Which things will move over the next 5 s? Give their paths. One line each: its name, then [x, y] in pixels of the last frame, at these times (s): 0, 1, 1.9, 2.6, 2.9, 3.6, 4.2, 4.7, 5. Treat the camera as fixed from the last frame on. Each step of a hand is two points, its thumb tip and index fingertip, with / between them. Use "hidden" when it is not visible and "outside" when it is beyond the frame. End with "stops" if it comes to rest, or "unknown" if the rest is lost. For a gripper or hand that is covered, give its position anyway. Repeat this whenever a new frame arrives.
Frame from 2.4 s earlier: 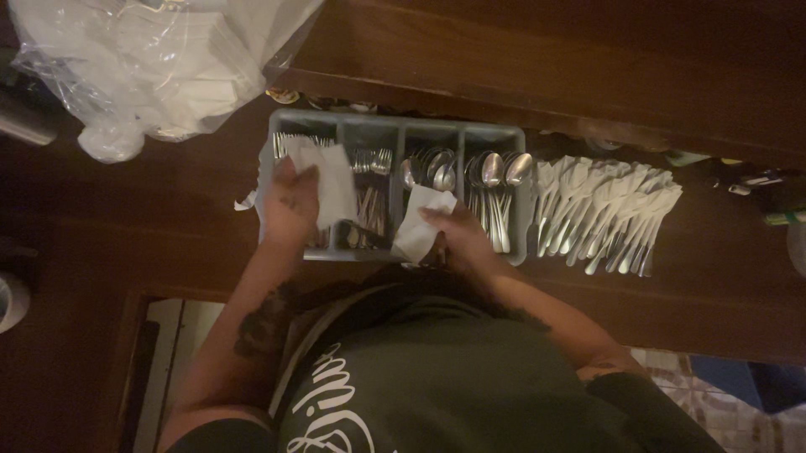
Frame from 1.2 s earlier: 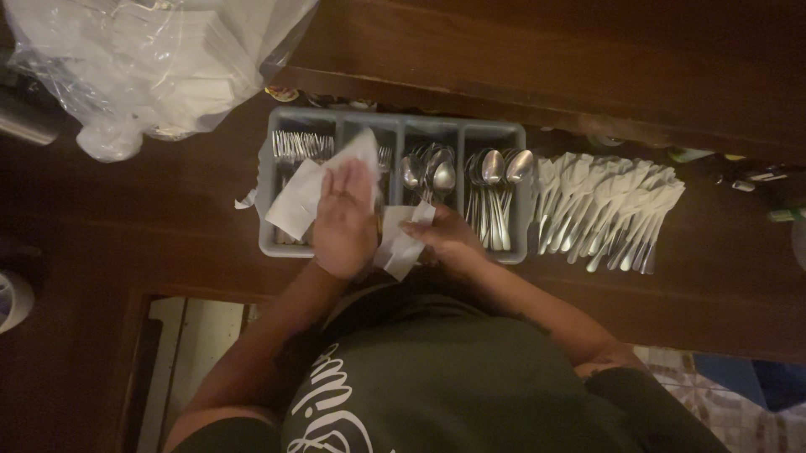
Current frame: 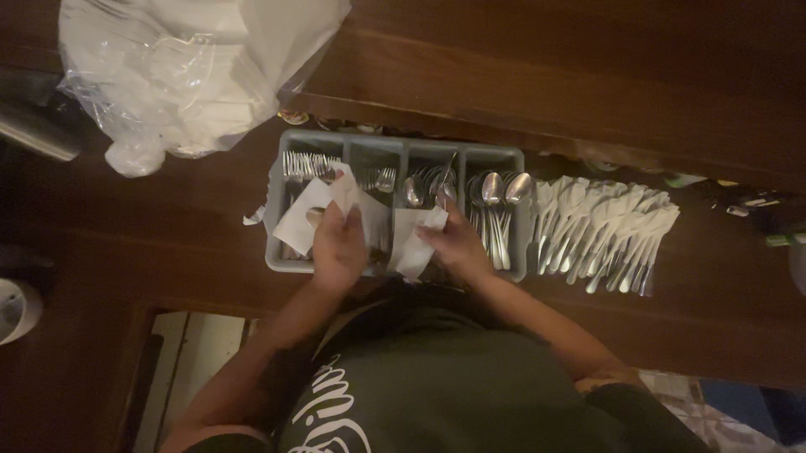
metal fork: [443, 201] hidden hidden [415, 239] [415, 241] [404, 260] [398, 260] [398, 253] [404, 255]
white paper napkin: [358, 204] [400, 211] [403, 213] [355, 190] [365, 216] [380, 239] [398, 250] [393, 235] [379, 235]
white paper napkin: [414, 240] [415, 251] [415, 251] [356, 224] [361, 231] [381, 243] [400, 253] [395, 238] [382, 238]
left hand: [358, 217]/[356, 187] [394, 227]/[410, 225] [401, 227]/[411, 207] [355, 192]/[365, 180] [334, 182]/[373, 187] [389, 217]/[402, 194] [395, 219]/[377, 145] [390, 209]/[372, 140] [393, 215]/[380, 142]
right hand: [417, 231]/[438, 196] [420, 236]/[415, 221] [420, 232]/[419, 217] [424, 253]/[407, 242] [425, 251]/[409, 250] [412, 258]/[414, 241] [422, 204]/[421, 182] [435, 220]/[425, 205] [426, 236]/[400, 211]

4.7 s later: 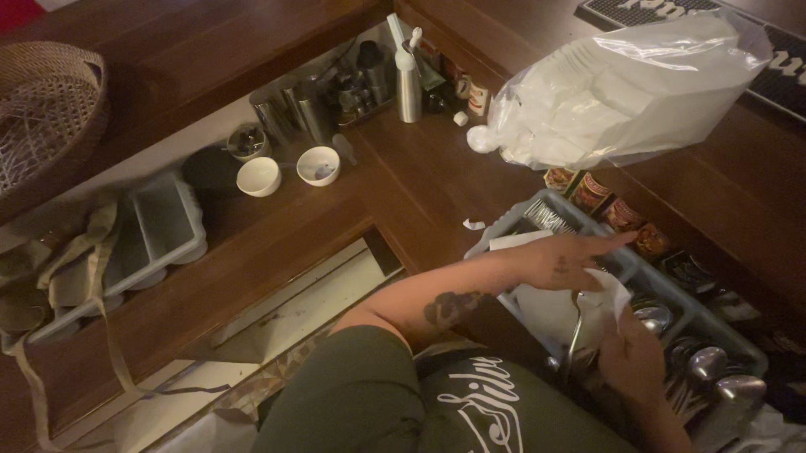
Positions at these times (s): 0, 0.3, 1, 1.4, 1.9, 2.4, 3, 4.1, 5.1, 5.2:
metal fork: [576, 327] [579, 333] [595, 340] hidden hidden hidden [589, 331] [607, 337] [615, 314] [616, 313]
white paper napkin: [569, 308] [564, 299] [586, 320] [605, 331] [601, 337] [604, 328] [589, 278] [608, 309] [592, 277] [594, 277]
white paper napkin: [569, 312] [564, 303] [586, 323] [605, 334] [601, 339] [604, 331] [589, 282] [606, 314] [592, 281] [594, 280]
left hand: [601, 289]/[634, 230] [599, 296]/[636, 235] [579, 304]/[602, 290] [611, 308]/[604, 313] [558, 358]/[571, 354] [592, 328]/[597, 320] [594, 256]/[592, 262] [619, 282]/[617, 303] [595, 253]/[597, 265] [596, 253]/[599, 266]
right hand: [609, 325]/[609, 307] [598, 332]/[596, 296] [631, 306]/[645, 302] [639, 308]/[644, 302] [628, 314]/[645, 308] [625, 315]/[634, 302] [595, 328]/[584, 328] [622, 301]/[628, 303] [621, 320]/[605, 339] [621, 321]/[608, 348]

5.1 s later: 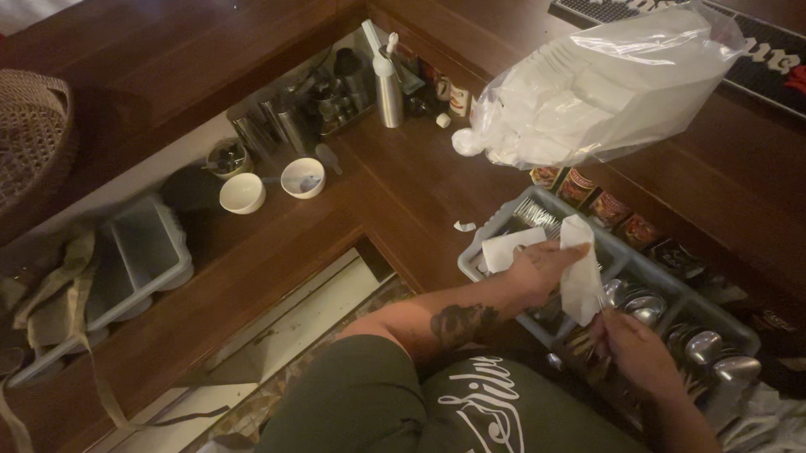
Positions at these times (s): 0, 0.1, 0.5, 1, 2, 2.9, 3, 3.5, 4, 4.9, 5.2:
metal fork: [603, 305] [604, 304] [606, 304] [606, 306] [609, 307] [609, 300] [614, 312] [625, 367] [642, 424] [650, 452] [652, 441]
white paper napkin: [579, 269] [581, 269] [591, 269] [586, 269] [601, 252] [592, 234] [602, 248] [622, 304] [649, 356] [671, 392] [667, 381]
white paper napkin: [579, 273] [581, 273] [591, 273] [586, 273] [601, 252] [592, 234] [602, 248] [622, 304] [649, 356] [671, 392] [667, 381]
left hand: [581, 246]/[584, 257] [582, 246]/[585, 259] [591, 263]/[602, 256] [594, 272]/[610, 269] [611, 278]/[619, 283] [601, 272]/[607, 278] [609, 285]/[617, 287] [622, 336]/[625, 347] [643, 402]/[642, 405] [653, 427]/[648, 432] [654, 430]/[642, 445]
right hand: [609, 311]/[595, 330] [610, 312]/[598, 338] [605, 314]/[594, 340] [607, 322]/[598, 337] [619, 332]/[605, 340] [609, 340]/[600, 324] [625, 346]/[607, 351] [617, 401]/[605, 408] outside outside outside

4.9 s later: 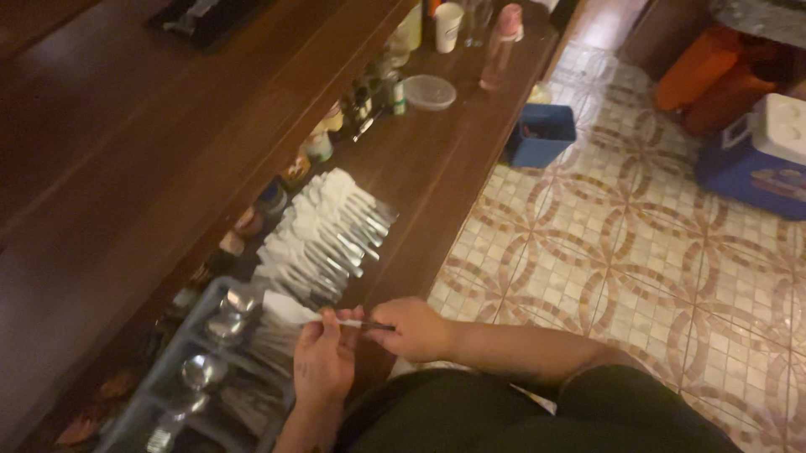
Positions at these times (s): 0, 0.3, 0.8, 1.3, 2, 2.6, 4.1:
metal fork: [346, 322] [337, 323] [328, 312] [368, 207] hidden hidden hidden
white paper napkin: [291, 310] [280, 317] [279, 310] [341, 184] hidden hidden hidden
white paper napkin: [291, 310] [280, 317] [279, 310] [341, 184] hidden hidden hidden
left hand: [327, 318]/[333, 319] [328, 321]/[345, 323] [324, 315]/[330, 301] [272, 374]/[253, 357] outside [155, 409]/[147, 405] outside
right hand: [369, 335]/[375, 338] [362, 338]/[369, 346] [360, 315]/[355, 306] [371, 227]/[377, 221] [264, 348]/[256, 330] [258, 363]/[252, 356] outside

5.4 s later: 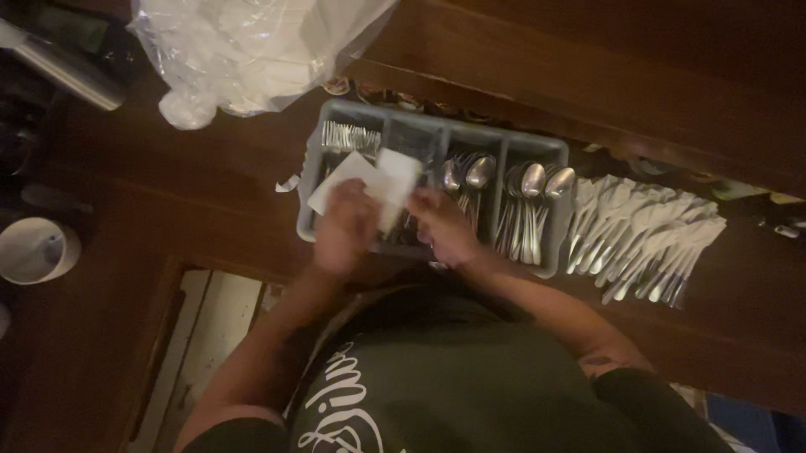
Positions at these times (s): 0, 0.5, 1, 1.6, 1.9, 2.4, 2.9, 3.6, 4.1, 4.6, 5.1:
metal fork: [431, 186] [461, 188] stops
white paper napkin: [393, 184] [426, 213] [432, 214] [432, 218] [431, 218] [431, 219] [432, 220] [328, 143] [425, 191] [424, 195] [422, 199]
white paper napkin: [393, 186] [429, 214] [435, 214] [434, 219] [434, 219] [433, 221] [434, 222] [436, 221] [439, 226] stops
left hand: [376, 210]/[370, 205] [401, 208]/[392, 183] [409, 217]/[400, 191] [406, 210]/[399, 189] [408, 213]/[400, 189] [407, 213]/[400, 190] [411, 219]/[404, 192] [355, 172]/[361, 159] [411, 199]/[427, 190] [412, 218]/[423, 202] [412, 202]/[429, 196]
right hand: [410, 204]/[406, 200] [432, 211]/[430, 207] [425, 215]/[427, 205] [432, 213]/[431, 210] [432, 212]/[432, 207] [431, 214]/[432, 209] [430, 214]/[430, 210] [442, 209]/[439, 206] stops

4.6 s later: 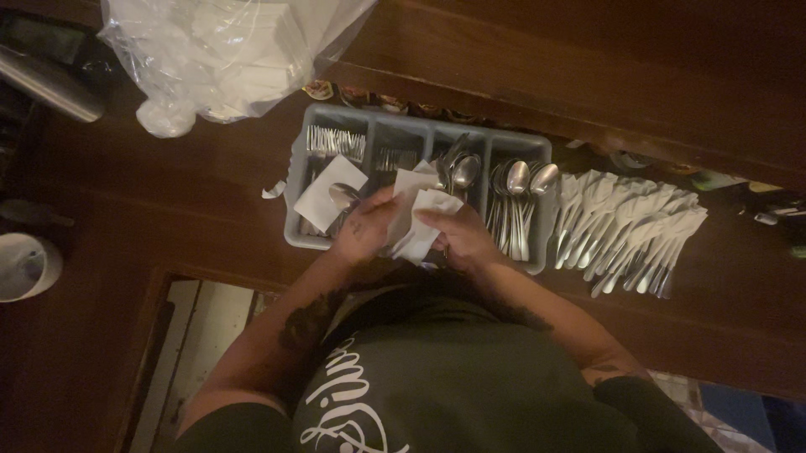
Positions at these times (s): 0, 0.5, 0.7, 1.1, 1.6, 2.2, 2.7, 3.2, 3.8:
metal fork: [448, 187] [449, 188] [449, 188] [447, 188] [467, 193] [446, 195] stops
white paper napkin: [409, 193] [407, 196] [411, 193] [411, 198] [335, 171] [400, 186] [409, 193] stops
white paper napkin: [426, 225] [422, 225] [425, 227] [421, 230] [446, 220] [412, 238] stops
left hand: [398, 215]/[409, 199] [397, 199]/[414, 193] [396, 204]/[414, 194] [403, 206]/[418, 197] [324, 175]/[318, 147] [388, 212]/[400, 187] [409, 216]/[413, 174] [398, 207]/[394, 163] [402, 215]/[397, 173]
right hand: [422, 213]/[418, 203] [423, 209]/[419, 207] [420, 211]/[417, 206] [421, 211]/[418, 203] [445, 201]/[447, 192] [424, 220]/[423, 202] stops

